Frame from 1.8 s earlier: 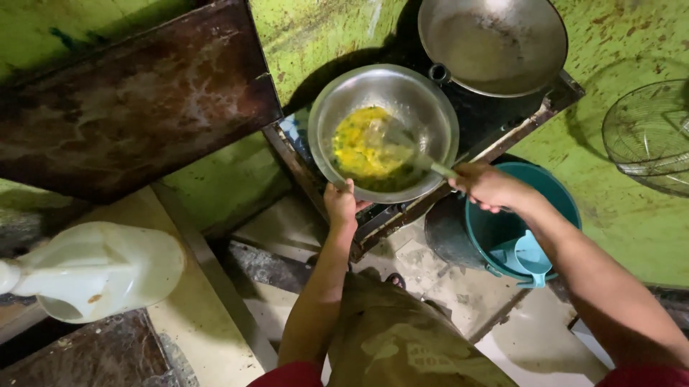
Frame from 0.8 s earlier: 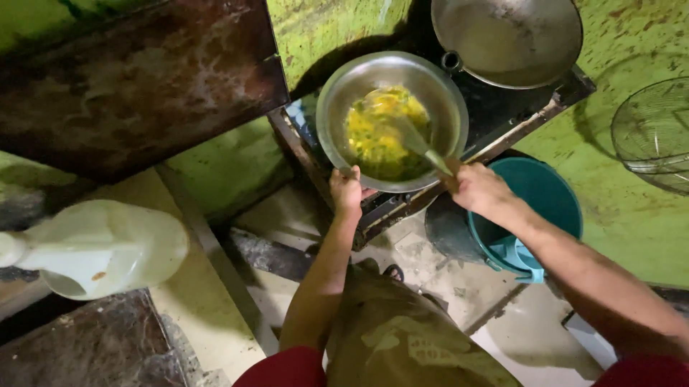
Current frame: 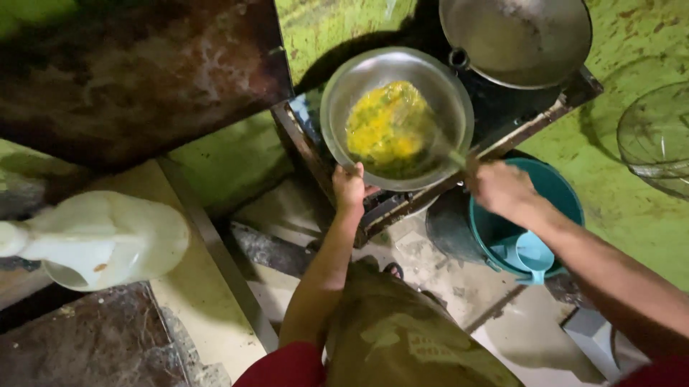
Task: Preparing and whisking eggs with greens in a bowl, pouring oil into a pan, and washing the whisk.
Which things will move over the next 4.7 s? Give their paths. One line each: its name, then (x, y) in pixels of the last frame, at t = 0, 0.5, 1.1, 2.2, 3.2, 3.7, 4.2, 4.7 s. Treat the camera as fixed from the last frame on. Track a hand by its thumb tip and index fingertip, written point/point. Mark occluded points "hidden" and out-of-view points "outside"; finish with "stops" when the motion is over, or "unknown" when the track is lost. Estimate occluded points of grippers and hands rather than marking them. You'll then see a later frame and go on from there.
metal balloon whisk: (444, 148) (439, 145) (445, 134) (418, 152) (438, 135) (414, 162) (417, 151) (414, 155)
right hand: (479, 200)/(481, 196) (465, 194)/(466, 180) (470, 178)/(477, 171) (438, 183)/(434, 169) (456, 170)/(461, 163) (436, 195)/(439, 179) (440, 173)/(439, 163) (435, 180)/(437, 165)

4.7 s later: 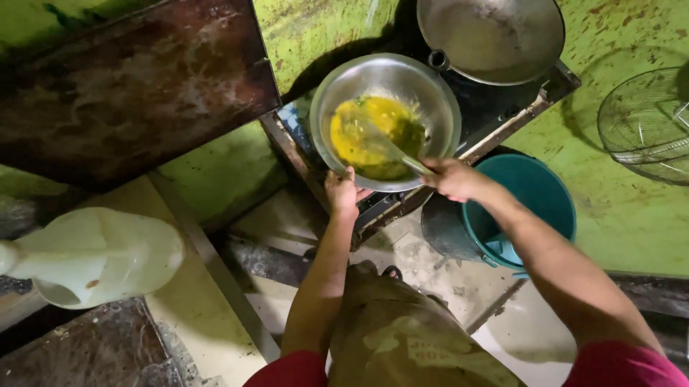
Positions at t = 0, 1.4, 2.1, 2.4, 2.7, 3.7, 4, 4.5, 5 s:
metal balloon whisk: (401, 156) (427, 159) (409, 150) (427, 133) (446, 136) (414, 151) (417, 150) (415, 150) (407, 155)
right hand: (422, 179)/(424, 165) (464, 175)/(461, 161) (430, 179)/(433, 172) (453, 156)/(445, 159) (460, 172)/(462, 156) (434, 173)/(431, 164) (427, 171)/(424, 165) (427, 170)/(424, 173) (427, 171)/(418, 173)

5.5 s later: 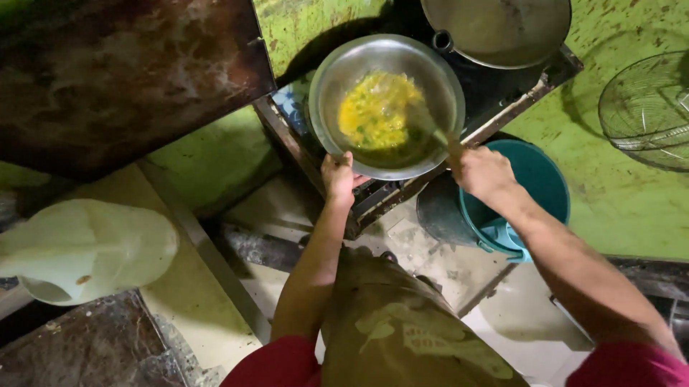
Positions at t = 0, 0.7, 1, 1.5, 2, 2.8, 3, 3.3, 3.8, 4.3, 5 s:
metal balloon whisk: (434, 130) (415, 138) (426, 138) (443, 129) (437, 128) (466, 89) (487, 103) (466, 126) (434, 152) (434, 153) (563, 95)
right hand: (452, 175)/(459, 168) (437, 167)/(435, 150) (438, 160)/(445, 170) (467, 176)/(471, 173) (440, 157)/(446, 156) (483, 160)/(494, 138) (489, 163)/(476, 162) (486, 196)/(482, 193) (450, 212)/(462, 202) (449, 212)/(461, 200) (526, 182)/(530, 180)

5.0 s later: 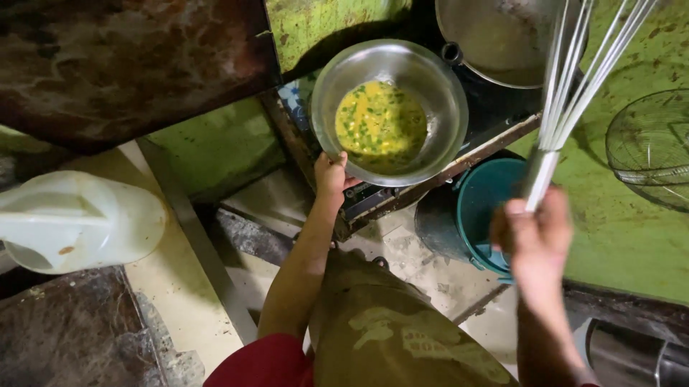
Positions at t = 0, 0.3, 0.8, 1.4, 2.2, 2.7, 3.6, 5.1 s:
metal balloon whisk: (560, 118) (424, 166) (437, 148) (422, 157) (436, 161) (429, 150) (422, 161) (422, 163)
right hand: (514, 202)/(519, 200) (437, 227)/(440, 228) (446, 184)/(449, 172) (451, 186)/(456, 174) (457, 189)/(457, 173) (444, 179)/(444, 163) (447, 195)/(445, 177) (447, 188)/(447, 173)

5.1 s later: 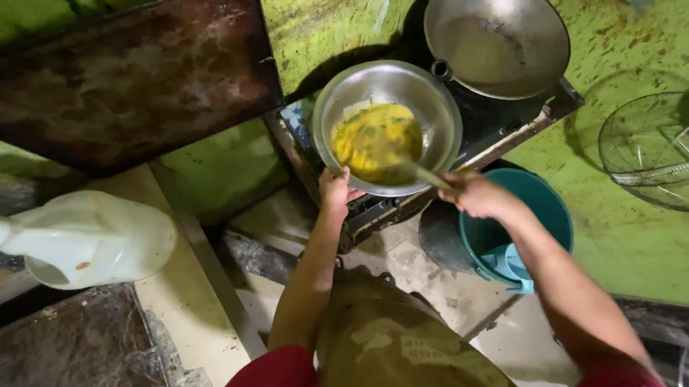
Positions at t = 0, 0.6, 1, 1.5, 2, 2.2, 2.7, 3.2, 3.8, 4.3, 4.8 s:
metal balloon whisk: (416, 170) (414, 174) (438, 151) (421, 165) (440, 140) (462, 127) (462, 138) (442, 159) (440, 157) (437, 165) (437, 175)
right hand: (441, 192)/(440, 179) (432, 187)/(434, 172) (454, 184)/(463, 184) (447, 194)/(444, 181) (475, 202)/(475, 172) (475, 198)/(482, 183) (463, 209)/(474, 202) (451, 218)/(461, 219) (448, 217)/(458, 214) (440, 222)/(450, 220) (443, 231)/(451, 229)

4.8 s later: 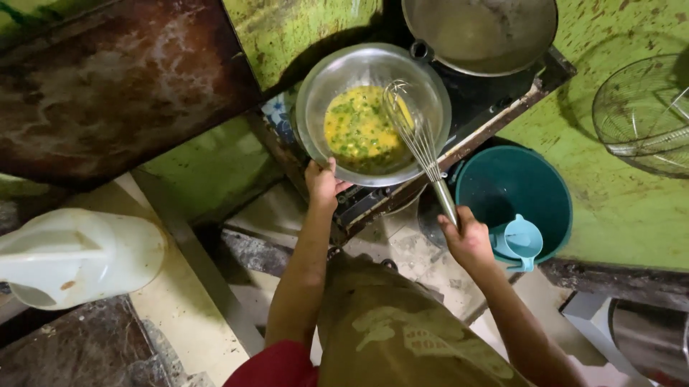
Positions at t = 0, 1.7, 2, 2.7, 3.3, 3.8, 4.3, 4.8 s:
metal balloon whisk: (427, 161) hidden (508, 199) (409, 162) (401, 139) (378, 150) (372, 161) (390, 154)
right hand: (437, 219)/(445, 216) (583, 292)/(563, 270) (503, 272)/(500, 256) (411, 218)/(413, 209) (399, 167)/(404, 153) (393, 183)/(394, 160) (396, 186)/(391, 173) (398, 182)/(401, 166)

